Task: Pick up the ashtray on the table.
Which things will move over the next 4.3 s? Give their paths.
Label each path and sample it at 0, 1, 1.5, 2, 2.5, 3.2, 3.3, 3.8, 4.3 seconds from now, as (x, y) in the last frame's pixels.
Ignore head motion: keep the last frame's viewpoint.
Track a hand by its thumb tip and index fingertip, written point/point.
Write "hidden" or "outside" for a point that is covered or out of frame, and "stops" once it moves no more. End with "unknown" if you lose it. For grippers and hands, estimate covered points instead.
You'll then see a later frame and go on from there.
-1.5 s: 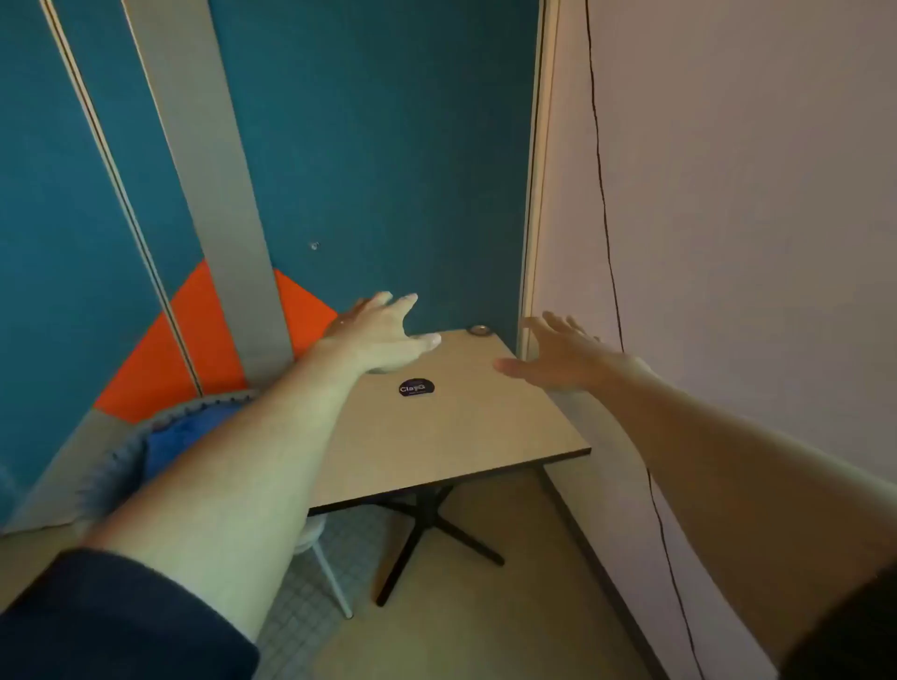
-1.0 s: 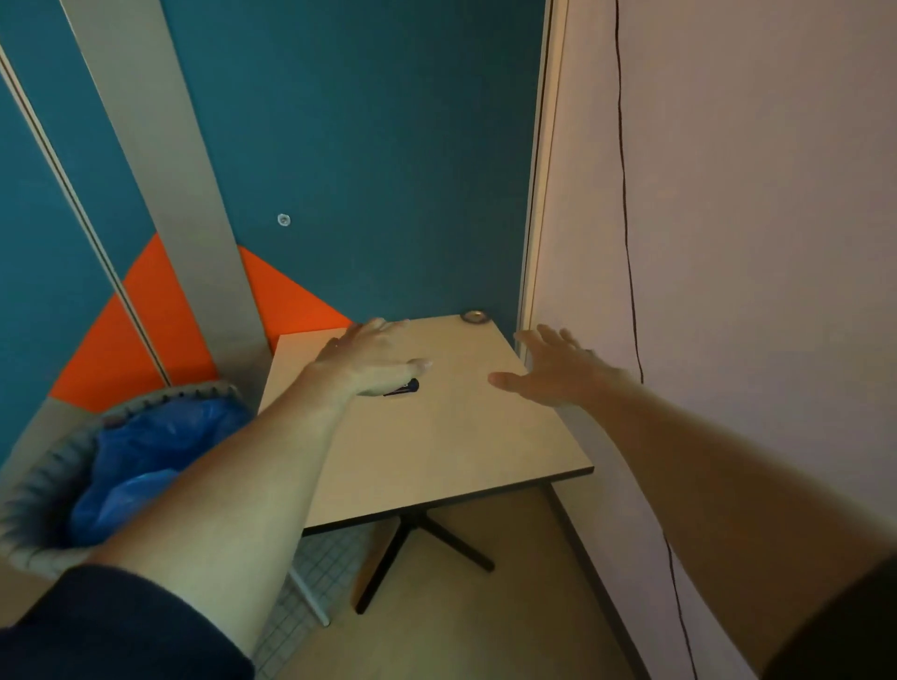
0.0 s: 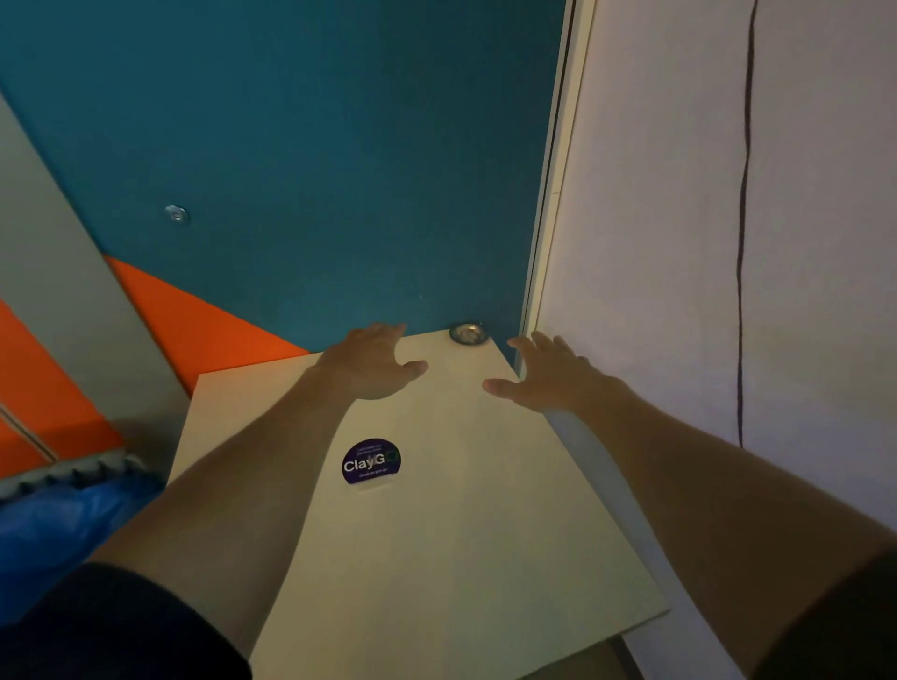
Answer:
round metal ashtray: (468, 334) (468, 334) (468, 332) (469, 340) (469, 340) (470, 334) (471, 334) (459, 326) (441, 322)
left hand: (424, 362)/(398, 319) (442, 368)/(423, 340) (442, 381)/(433, 348) (450, 377)/(442, 347) (451, 377)/(445, 347) (450, 379)/(442, 349) (449, 379)/(441, 351) (429, 333)/(429, 339) (421, 322)/(423, 322)
right hand: (483, 381)/(513, 338) (468, 345)/(482, 329) (478, 335)/(487, 330) (483, 331)/(491, 341) (484, 333)/(488, 341) (488, 336)/(488, 334) (488, 336)/(488, 333) (479, 325)/(476, 323) (464, 322)/(461, 318)

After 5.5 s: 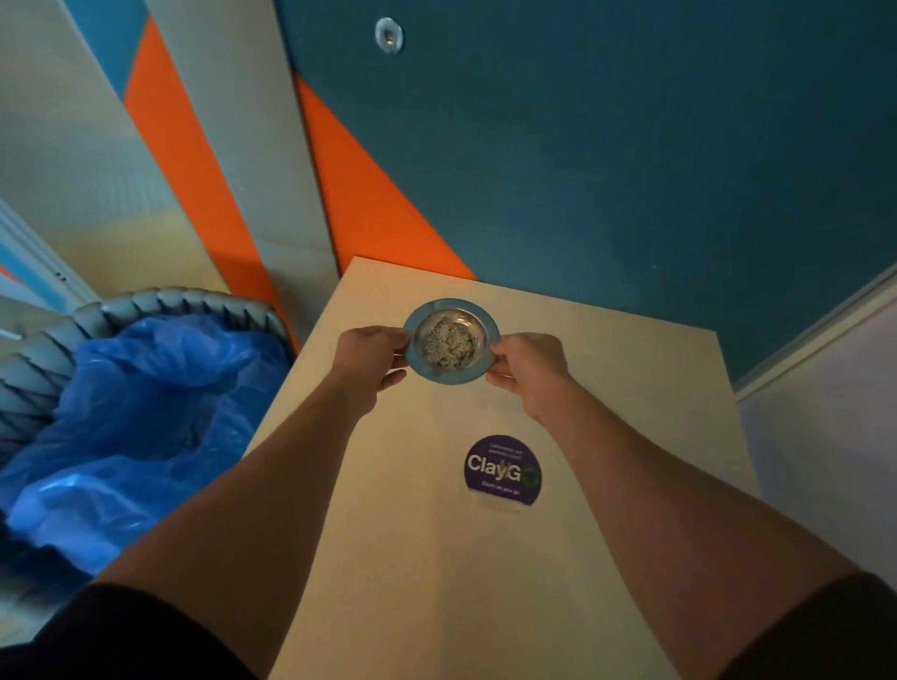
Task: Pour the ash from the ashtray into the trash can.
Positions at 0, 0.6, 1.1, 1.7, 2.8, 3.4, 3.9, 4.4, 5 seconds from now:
round metal ashtray: (450, 341) (274, 349) (201, 366) (178, 386) (139, 398) (138, 402) (145, 396) (154, 401) (161, 405)
left hand: (405, 337)/(412, 337) (227, 351)/(233, 356) (162, 373)/(169, 378) (139, 396)/(148, 398) (117, 405)/(115, 407) (122, 407)/(123, 409) (130, 412)/(131, 416) (144, 411)/(142, 422) (147, 426)/(150, 422)
right hand: (495, 349)/(492, 347) (320, 351)/(312, 349) (241, 358)/(238, 357) (223, 409)/(241, 412) stops

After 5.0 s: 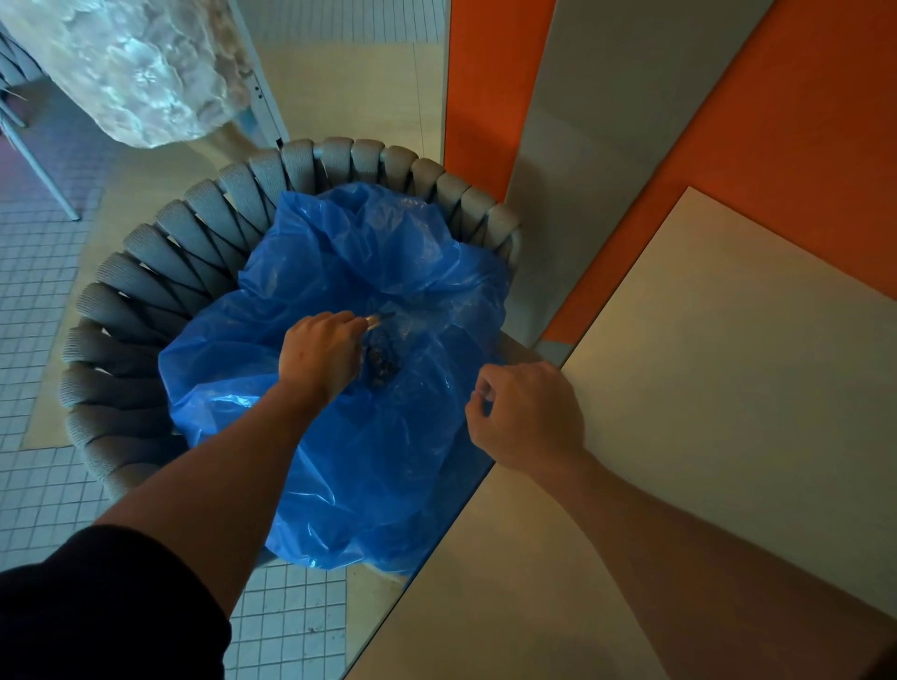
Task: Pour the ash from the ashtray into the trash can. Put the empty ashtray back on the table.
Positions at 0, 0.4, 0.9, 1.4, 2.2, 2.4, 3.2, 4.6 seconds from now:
round metal ashtray: (367, 324) (367, 303) (368, 323) (370, 326) (351, 325) (351, 327) (445, 348) outside
left hand: (346, 346)/(351, 343) (346, 325)/(347, 329) (349, 343)/(356, 338) (349, 340)/(353, 343) (331, 323)/(332, 332) (323, 326)/(330, 335) (390, 358)/(401, 358) outside
right hand: (470, 390)/(485, 399) (467, 389)/(484, 398) (469, 389)/(485, 399) (470, 390)/(486, 401) (471, 390)/(486, 400) (468, 390)/(484, 398) (512, 363)/(514, 377) outside

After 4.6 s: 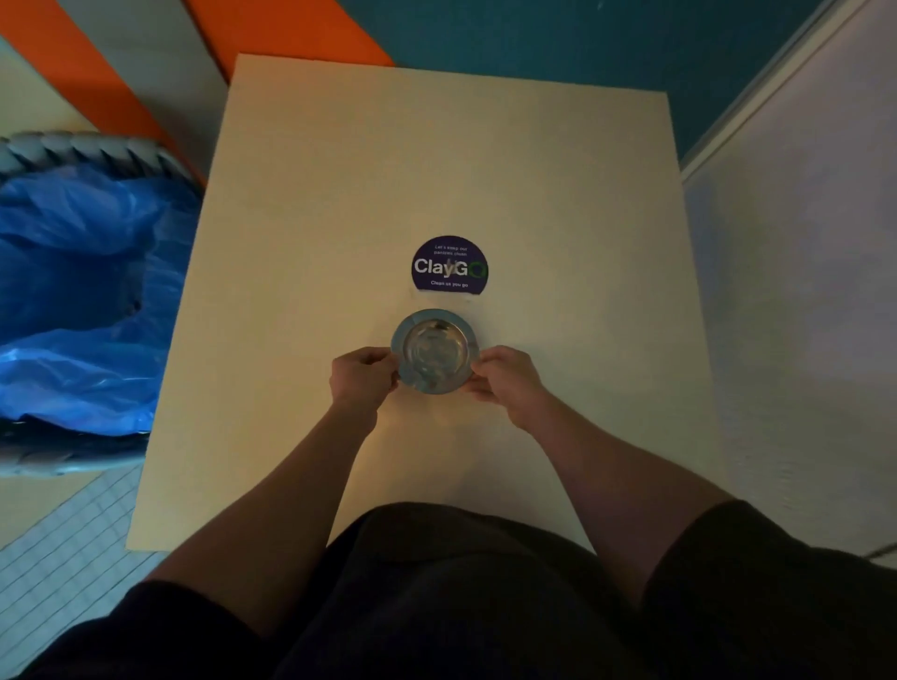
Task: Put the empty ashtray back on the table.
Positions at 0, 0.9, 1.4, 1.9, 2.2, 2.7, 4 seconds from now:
round metal ashtray: (435, 351) (460, 376) (460, 376) (459, 376) (456, 374) (455, 375) (450, 267)
left hand: (395, 360)/(396, 358) (425, 394)/(417, 407) (419, 361)/(423, 362) (417, 361)/(418, 364) (416, 372)/(416, 369) (415, 377)/(414, 374) (416, 273)/(414, 265)
right hand: (472, 367)/(472, 361) (503, 366)/(503, 368) (499, 392)/(498, 388) (502, 382)/(501, 382) (497, 378)/(494, 375) (494, 381)/(494, 379) (486, 281)/(486, 274)

